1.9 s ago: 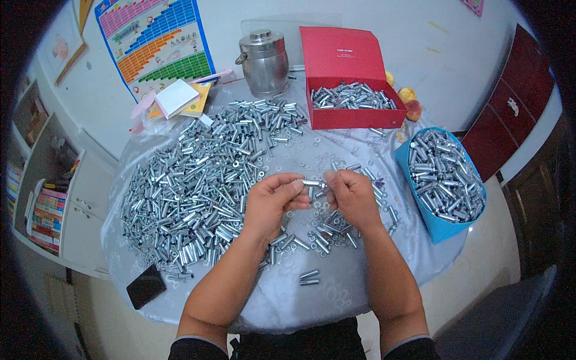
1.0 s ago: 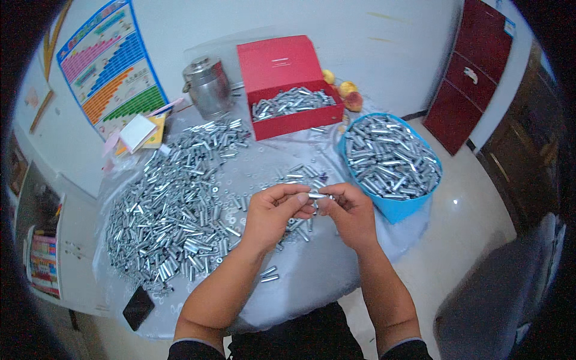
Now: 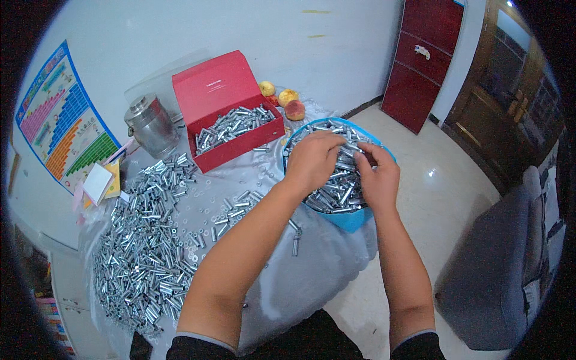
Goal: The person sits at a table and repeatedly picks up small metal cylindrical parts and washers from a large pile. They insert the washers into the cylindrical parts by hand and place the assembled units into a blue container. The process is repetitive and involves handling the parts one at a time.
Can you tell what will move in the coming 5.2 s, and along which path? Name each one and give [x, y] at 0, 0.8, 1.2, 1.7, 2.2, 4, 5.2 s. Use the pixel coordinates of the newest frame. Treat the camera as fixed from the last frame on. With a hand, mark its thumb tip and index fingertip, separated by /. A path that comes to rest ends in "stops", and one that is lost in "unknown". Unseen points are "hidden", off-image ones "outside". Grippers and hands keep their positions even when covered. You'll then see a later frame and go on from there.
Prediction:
silver metal sleeve: hidden hidden hidden [238, 211] [237, 205] [223, 221] [211, 220]
left hand: [337, 148]/[342, 141] [245, 177]/[248, 169] [204, 216]/[208, 212] [208, 237]/[209, 233] [223, 260]/[223, 253] [174, 245]/[175, 240] [180, 226]/[183, 221]
right hand: [360, 156]/[362, 146] [340, 160]/[342, 150] [259, 204]/[257, 199] [246, 213]/[246, 206] [240, 207]/[240, 200] [225, 214]/[227, 210] [217, 218]/[212, 215]

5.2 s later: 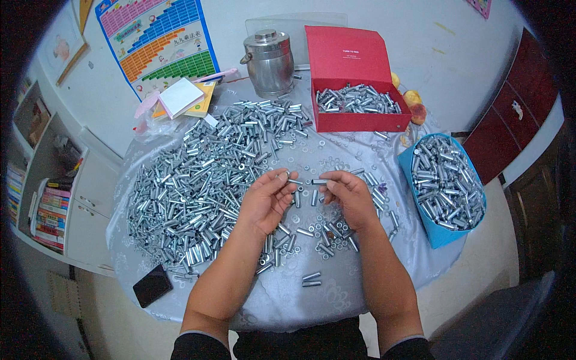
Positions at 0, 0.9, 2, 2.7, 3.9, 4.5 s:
silver metal sleeve: [320, 182] [316, 187] [312, 184] [315, 188] [284, 171] [283, 173]
silver threaded bolt: [294, 182] [299, 182] [303, 184] [321, 188] [291, 169] [291, 171]
left hand: [282, 175]/[286, 171] [284, 177]/[288, 172] [298, 182]/[304, 178] [303, 187]/[312, 188] [269, 172]/[280, 170] [270, 173]/[279, 171]
right hand: [329, 184]/[322, 178] [316, 194]/[318, 188] [318, 190]/[315, 179] [329, 193]/[316, 184] [297, 217]/[299, 211] [304, 209]/[307, 208]

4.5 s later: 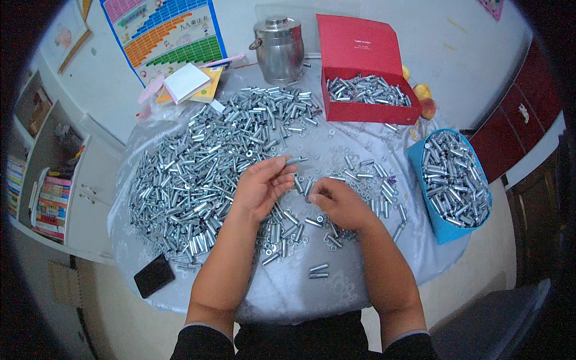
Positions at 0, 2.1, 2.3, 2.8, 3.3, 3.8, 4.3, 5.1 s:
silver metal sleeve: [292, 161] [313, 174] [312, 174] [276, 150] [266, 148] [267, 147] [269, 149] [272, 149]
silver threaded bolt: [301, 159] [320, 173] [320, 173] [280, 144] [276, 143] [273, 142] [275, 144] [278, 144]
small metal washer: [310, 198] [327, 173] [325, 172] hidden hidden hidden hidden hidden
left hand: [279, 161]/[288, 159] [299, 174]/[309, 174] [299, 173]/[309, 174] [266, 154]/[275, 156] [256, 152]/[263, 153] [256, 152]/[262, 153] [260, 152]/[265, 154] [261, 153]/[266, 155]
right hand: [313, 199]/[316, 198] [333, 171]/[328, 173] [332, 172]/[328, 170] [325, 179]/[325, 175] [294, 192]/[295, 190] [302, 181]/[301, 179] [300, 183]/[299, 182] [306, 182]/[304, 178]

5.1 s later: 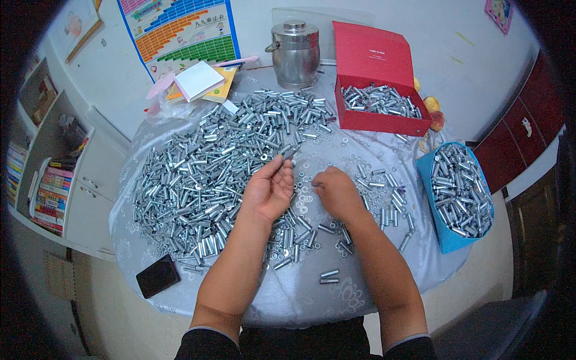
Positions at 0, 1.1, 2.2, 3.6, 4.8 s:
silver metal sleeve: [288, 154] [311, 168] [324, 176] [331, 180] [333, 182]
silver threaded bolt: [294, 149] [318, 164] [331, 173] [339, 179] [341, 182]
small metal washer: hidden [316, 165] [329, 174] [338, 179] [341, 182]
small metal nut: [314, 184] [336, 173] [346, 167] [344, 178] [346, 180]
left hand: [276, 157]/[282, 160] [298, 169]/[302, 171] [311, 177]/[315, 181] [318, 178]/[320, 182] [318, 180]/[325, 182]
right hand: [319, 189]/[316, 185] [335, 174]/[333, 174] [348, 176]/[346, 170] [351, 182]/[348, 155] [349, 187]/[347, 171]

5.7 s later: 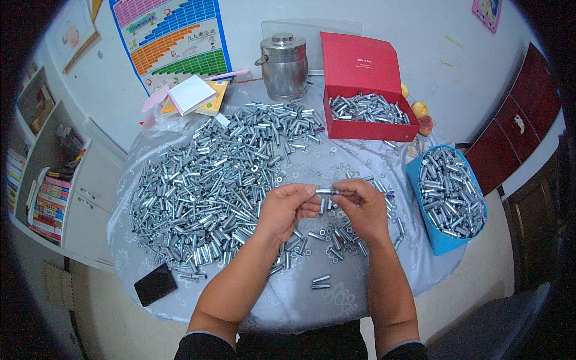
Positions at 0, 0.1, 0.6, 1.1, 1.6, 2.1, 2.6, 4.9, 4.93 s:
silver metal sleeve: [323, 192] [323, 192] [327, 195] [322, 190] [325, 187] [327, 191] [324, 188] [456, 196] [456, 196]
right hand: [335, 199]/[337, 189] [335, 199]/[337, 188] [340, 190]/[336, 195] [338, 187]/[335, 194] [337, 190]/[337, 194] [340, 187]/[337, 196] [340, 187]/[336, 192] [462, 207]/[468, 201] [462, 206]/[468, 201]

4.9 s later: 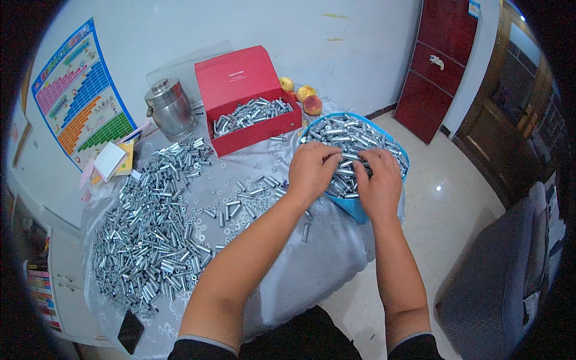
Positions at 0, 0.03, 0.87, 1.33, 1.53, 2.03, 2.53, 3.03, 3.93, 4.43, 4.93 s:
silver metal sleeve: hidden hidden hidden hidden hidden hidden hidden [229, 216] [207, 212] [210, 212] [203, 213]
silver threaded bolt: hidden hidden hidden hidden hidden hidden hidden [242, 204] [227, 194] [218, 199] [214, 204]
left hand: [339, 158]/[338, 151] [340, 159]/[338, 152] [328, 177]/[324, 168] [329, 180]/[327, 167] [328, 182]/[326, 167] [278, 196]/[274, 187] [187, 215]/[186, 209] [233, 220]/[228, 212] [201, 218]/[209, 212] [202, 219]/[210, 211] [195, 215]/[202, 211]
right hand: [361, 164]/[365, 155] [361, 164]/[365, 155] [351, 174]/[357, 167] [353, 177]/[359, 168] [352, 177]/[358, 168] [310, 178]/[315, 170] [244, 187]/[243, 181] [251, 199]/[252, 195] [229, 187]/[229, 181] [225, 192]/[225, 185] [222, 201]/[222, 194]

